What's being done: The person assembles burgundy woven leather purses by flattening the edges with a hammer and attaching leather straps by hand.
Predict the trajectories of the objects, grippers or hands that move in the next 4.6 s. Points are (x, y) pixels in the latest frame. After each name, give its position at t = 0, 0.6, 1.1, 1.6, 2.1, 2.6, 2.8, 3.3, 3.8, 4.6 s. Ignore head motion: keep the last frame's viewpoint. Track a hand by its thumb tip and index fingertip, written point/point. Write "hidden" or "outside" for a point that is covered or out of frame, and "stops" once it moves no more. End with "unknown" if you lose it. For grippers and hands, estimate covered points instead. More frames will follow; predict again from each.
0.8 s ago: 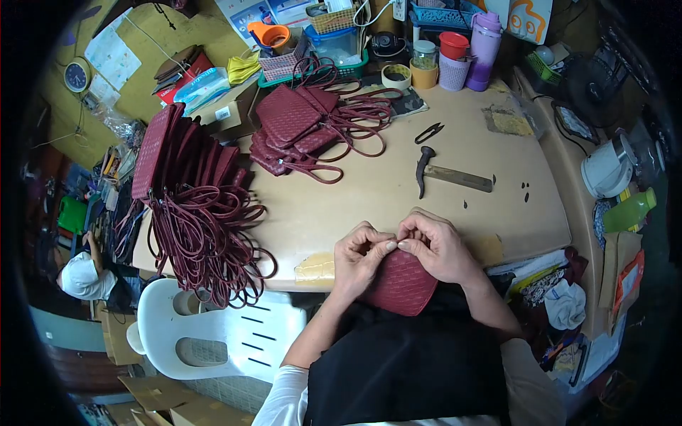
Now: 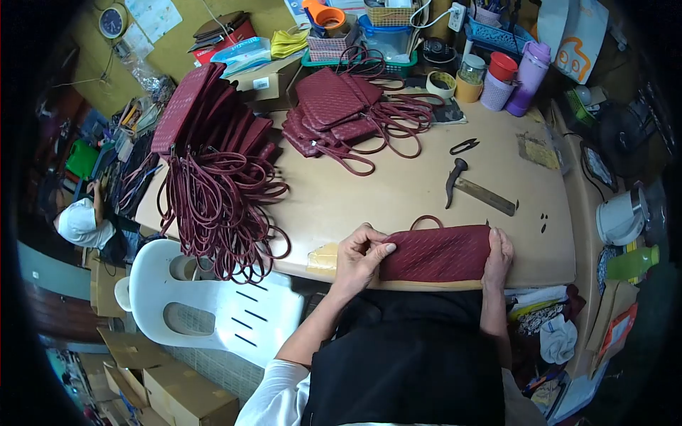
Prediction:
burgundy woven leather purse with wrist strap: (435, 253) (398, 249) (389, 242) (381, 223) (382, 225) (410, 249) (409, 249) (407, 253) (415, 258) (429, 265)
hammer with wooden handle: (472, 190) (472, 190) (472, 190) (473, 214) (486, 217) (479, 200) (472, 215) (470, 220) (454, 213) (479, 205)
left hand: (394, 247)/(388, 242) (331, 221)/(334, 226) (417, 274)/(432, 246) (385, 227)/(387, 216) (370, 260)/(383, 220) (426, 280)/(422, 232) (426, 276)/(420, 230) (436, 283)/(444, 250) unknown
right hand: (494, 229)/(489, 244) (457, 217)/(457, 235) (455, 219)/(462, 206) (480, 198)/(472, 202) (481, 206)/(477, 208) (472, 199)/(476, 192) (467, 223)/(474, 216) (463, 225)/(472, 221) (446, 216)/(454, 210) (473, 208)/(481, 200)

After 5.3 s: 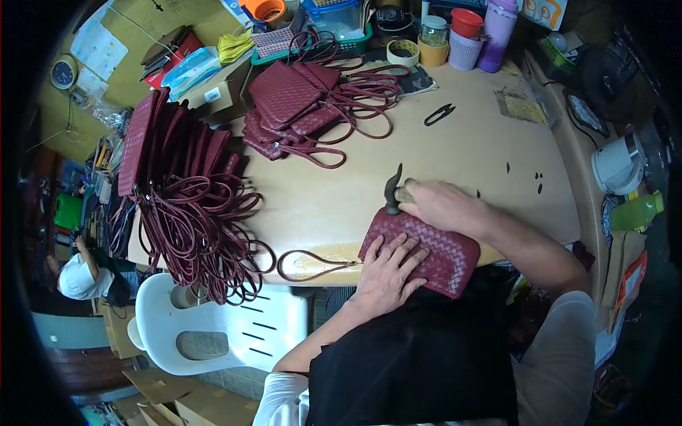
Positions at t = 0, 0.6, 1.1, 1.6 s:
burgundy woven leather purse with wrist strap: (420, 251) (420, 236) (417, 236) (423, 235)
hammer with wooden handle: (410, 195) (468, 190) (495, 206) (484, 176)
left hand: (425, 281)/(427, 250) (431, 272)/(424, 230) (426, 272)/(423, 231) (430, 265)/(425, 229)
right hand: (403, 197)/(413, 187) (460, 200)/(469, 190) (486, 212)/(491, 197) (480, 258)/(464, 242)

